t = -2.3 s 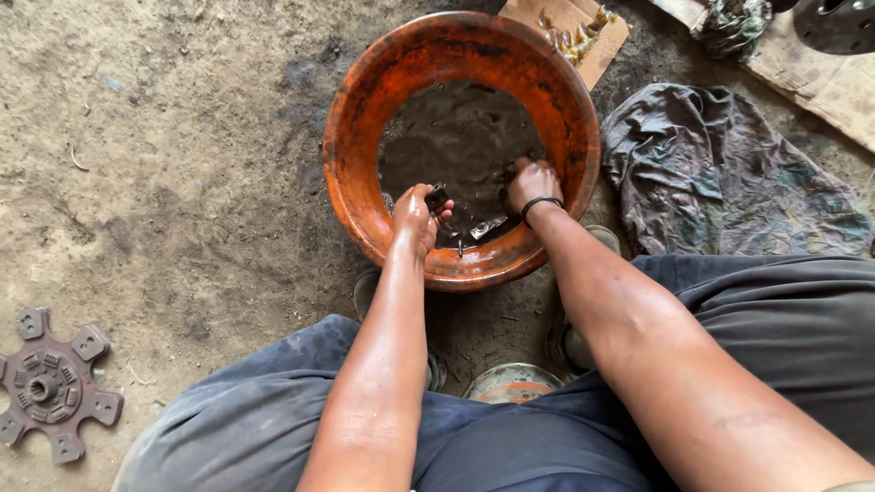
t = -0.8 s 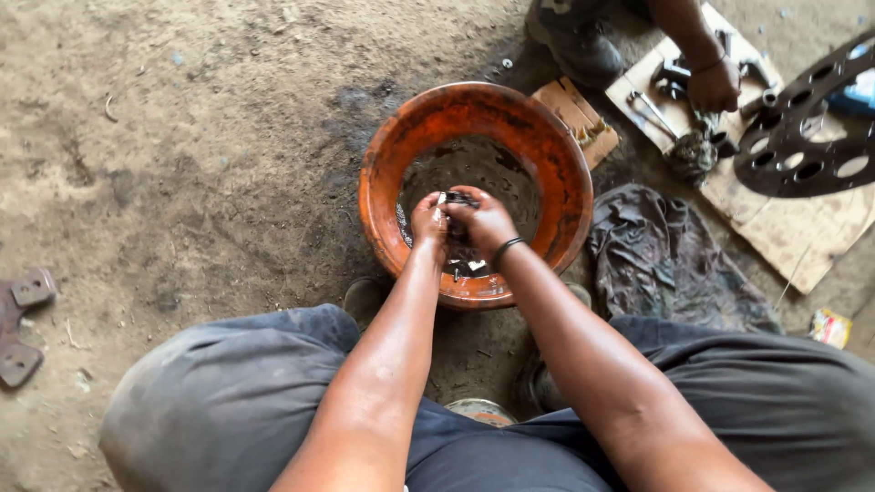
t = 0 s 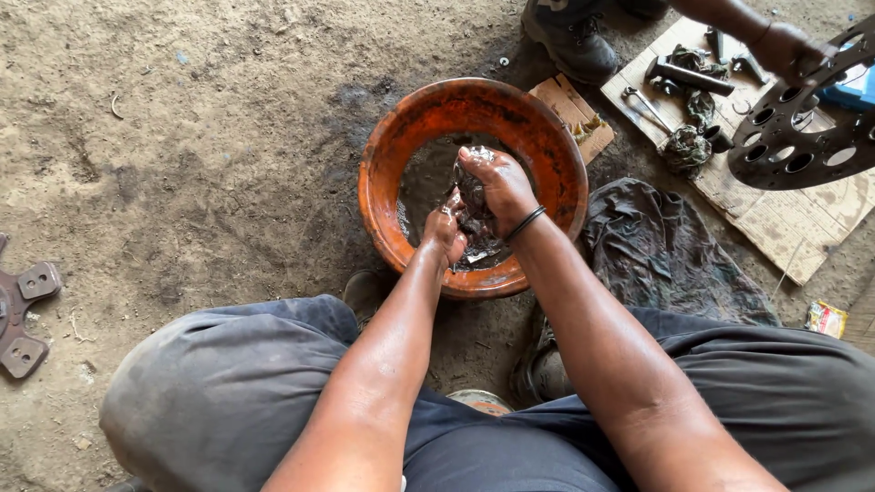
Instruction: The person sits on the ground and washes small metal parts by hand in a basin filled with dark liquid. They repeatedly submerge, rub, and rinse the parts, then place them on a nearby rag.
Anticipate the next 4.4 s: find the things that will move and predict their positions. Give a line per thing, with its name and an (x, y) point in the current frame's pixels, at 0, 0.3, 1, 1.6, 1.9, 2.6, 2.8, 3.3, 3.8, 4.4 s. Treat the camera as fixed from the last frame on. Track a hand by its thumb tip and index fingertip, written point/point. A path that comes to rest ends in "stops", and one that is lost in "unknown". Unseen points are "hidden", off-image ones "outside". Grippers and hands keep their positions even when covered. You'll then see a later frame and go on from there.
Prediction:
small square metal block with a hole: (458, 212) (463, 217) (459, 229) (456, 239) (466, 238) (476, 238) (476, 240) (473, 234) (475, 240) (478, 247)
small dark wet scrubbing rag: (474, 202) (478, 193) (508, 231) hidden hidden hidden hidden hidden hidden (491, 237)
left hand: (455, 196)/(469, 196) (458, 202)/(472, 204) (456, 236)/(453, 226) (454, 229)/(451, 230) (461, 233)/(461, 233) (479, 241)/(471, 239) (480, 237)/(472, 238) (474, 228)/(463, 232) (477, 237)/(470, 237) (466, 247)/(457, 242)
right hand: (462, 152)/(466, 167) (475, 150)/(477, 160) (502, 229)/(511, 220) (466, 234)/(467, 249) (467, 237)/(472, 249) (482, 238)/(478, 242) (480, 237)/(477, 245) (473, 238)/(469, 230) (474, 244)/(478, 238) (476, 254)/(489, 246)

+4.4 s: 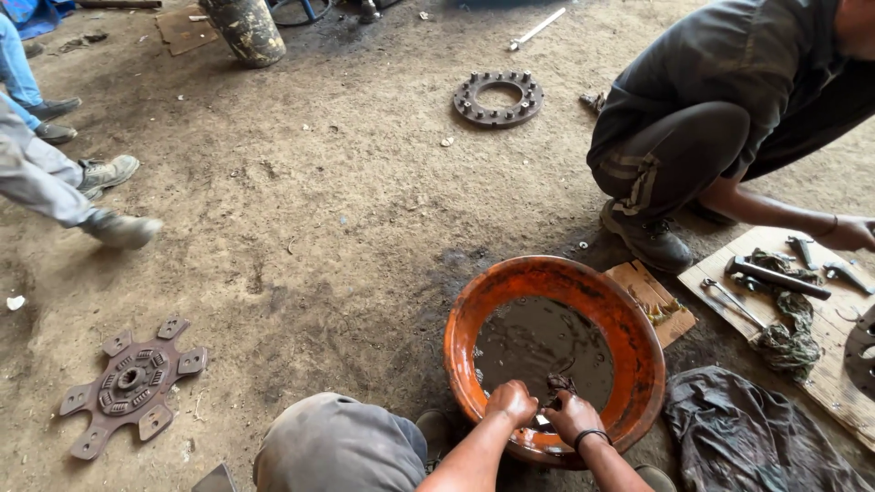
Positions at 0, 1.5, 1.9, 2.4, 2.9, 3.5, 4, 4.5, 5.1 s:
left hand: (534, 401)/(526, 395) (539, 411)/(530, 406) (541, 413)/(533, 409) (544, 395)/(534, 397) (512, 359)/(515, 379) (545, 300)/(565, 316) (544, 408)/(528, 415) (540, 413)/(526, 413) (539, 415)/(527, 416)

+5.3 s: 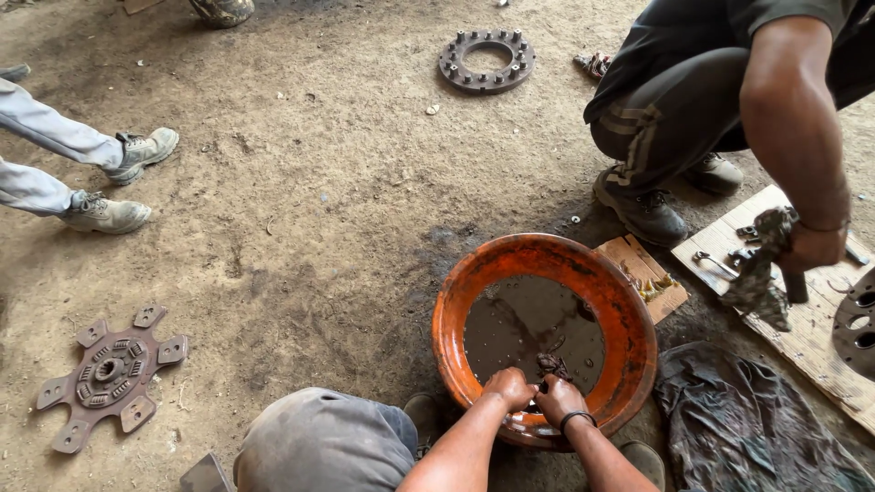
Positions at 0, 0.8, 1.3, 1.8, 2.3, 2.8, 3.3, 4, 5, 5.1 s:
small square metal block with a hole: (541, 388) (542, 387) (541, 388) (540, 389) (538, 392) (536, 388) (535, 390) (531, 380) (559, 352) (551, 358)
left hand: (536, 388)/(525, 388) (543, 360)/(530, 364) (528, 373)/(514, 377) (534, 389)/(522, 389) (533, 391)/(521, 391) (536, 388)/(527, 392) (529, 394)/(528, 393) (526, 383)/(517, 390) (521, 342)/(497, 330) (524, 346)/(506, 339)
right hand: (537, 391)/(544, 380) (534, 394)/(547, 385) (533, 394)/(548, 386) (535, 395)/(546, 385) (535, 398)/(544, 387) (530, 396)/(539, 391) (528, 397)/(539, 394) (524, 381)/(538, 378) (554, 363)/(558, 342) (548, 365)/(558, 355)

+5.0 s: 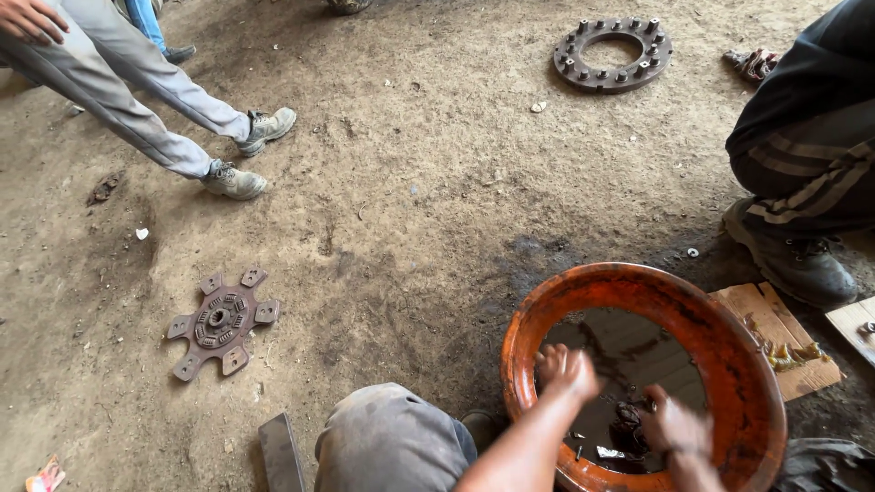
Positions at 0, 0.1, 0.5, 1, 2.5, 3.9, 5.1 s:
small square metal block with a hole: (648, 405) (636, 407) hidden hidden outside stops
small square metal block with holes: hidden hidden hidden hidden hidden (591, 431) (602, 393)
small dark wet scrubbing rag: (628, 420) (628, 420) (628, 420) (628, 420) (633, 454) (629, 459) hidden
left hand: (602, 381)/(575, 360) (605, 386)/(584, 371) (599, 403)/(587, 393) (610, 422)/(598, 393) (620, 483)/(623, 471) (589, 414)/(598, 422) (601, 383)/(607, 386)
right hand: (638, 413)/(648, 390) (631, 412)/(644, 403) (719, 371)/(759, 376) outside (633, 463)/(635, 451) (643, 464)/(645, 453) (604, 398)/(613, 398)

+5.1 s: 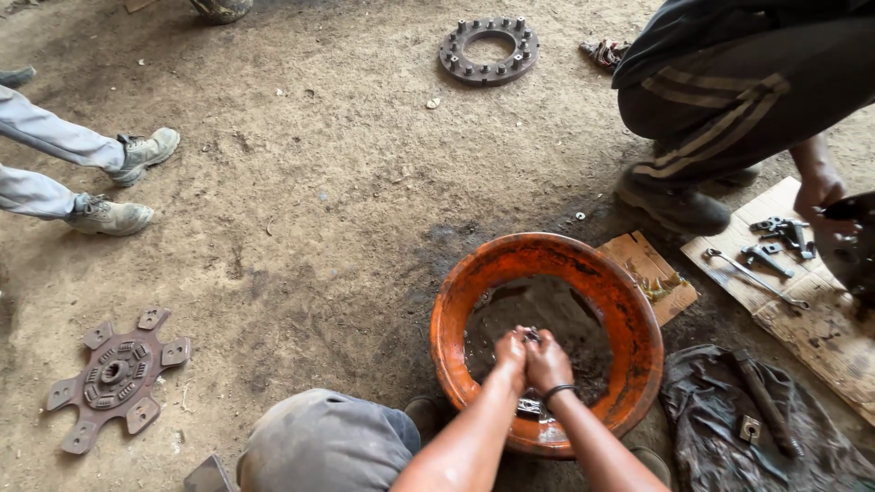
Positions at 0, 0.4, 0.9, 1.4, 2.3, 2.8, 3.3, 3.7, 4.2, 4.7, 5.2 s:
small square metal block with holes: (529, 335) (527, 332) (525, 325) (535, 327) (539, 316) (526, 327) (512, 343) (545, 352) (549, 355) (553, 358) (539, 379)
small dark wet scrubbing rag: hidden hidden hidden (544, 323) (559, 353) (558, 355) (525, 366) (553, 349) (561, 365) (561, 356) (557, 396)
left hand: (527, 327)/(532, 328) (534, 327)/(541, 327) (523, 319)/(534, 317) (526, 314)/(537, 314) (524, 292)/(542, 304) (524, 296)/(531, 317) (505, 328)/(515, 339) (543, 343)/(550, 355) (551, 355)/(558, 361) (552, 342)/(558, 352) (547, 372)/(537, 366)
right hand: (530, 338)/(538, 336) (531, 335)/(540, 332) (530, 334)/(537, 325) (542, 325)/(548, 325) (570, 361)/(570, 350) (570, 378)/(574, 361) (524, 345)/(522, 345) (560, 328)/(569, 329) (567, 326)/(574, 338) (571, 332)/(581, 341) (564, 404)/(565, 392)

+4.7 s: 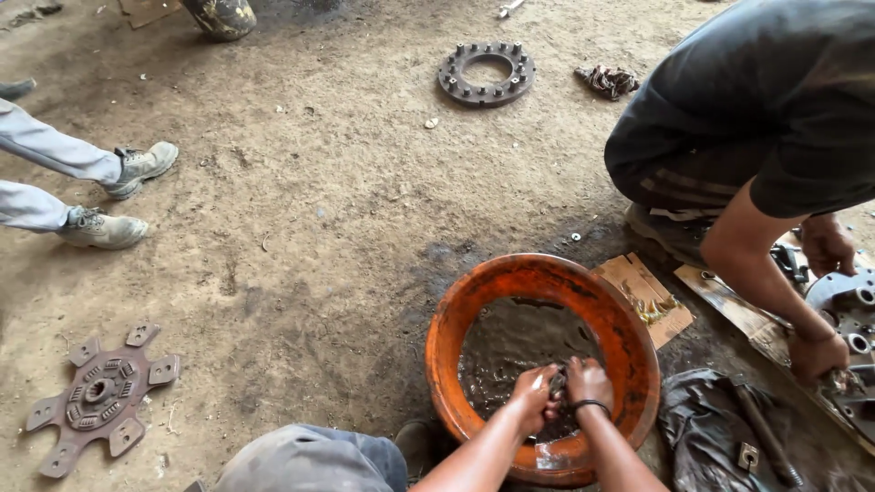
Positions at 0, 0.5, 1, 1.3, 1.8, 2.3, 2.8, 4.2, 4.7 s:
small square metal block with holes: (555, 383) (540, 404) (526, 384) (537, 364) (538, 363) (533, 364) (557, 355) (559, 387) hidden
small dark wet scrubbing rag: (562, 381) (557, 422) (550, 395) (544, 358) (540, 362) (537, 367) (562, 357) (571, 388) hidden
left hand: (555, 366)/(560, 377) (548, 397)/(538, 391) (519, 368)/(521, 370) (530, 354)/(539, 352) (538, 346)/(544, 346) (537, 346)/(544, 348) (549, 340)/(558, 348) (557, 380)/(556, 385) (544, 385)/(541, 382)
right hand: (573, 357)/(583, 367) (565, 431)/(566, 419) (551, 396)/(550, 396) (538, 367)/(545, 361) (536, 368)/(543, 360) (529, 372)/(534, 366) (553, 360)/(559, 355) (572, 366)/(578, 369) (569, 387)/(570, 379)

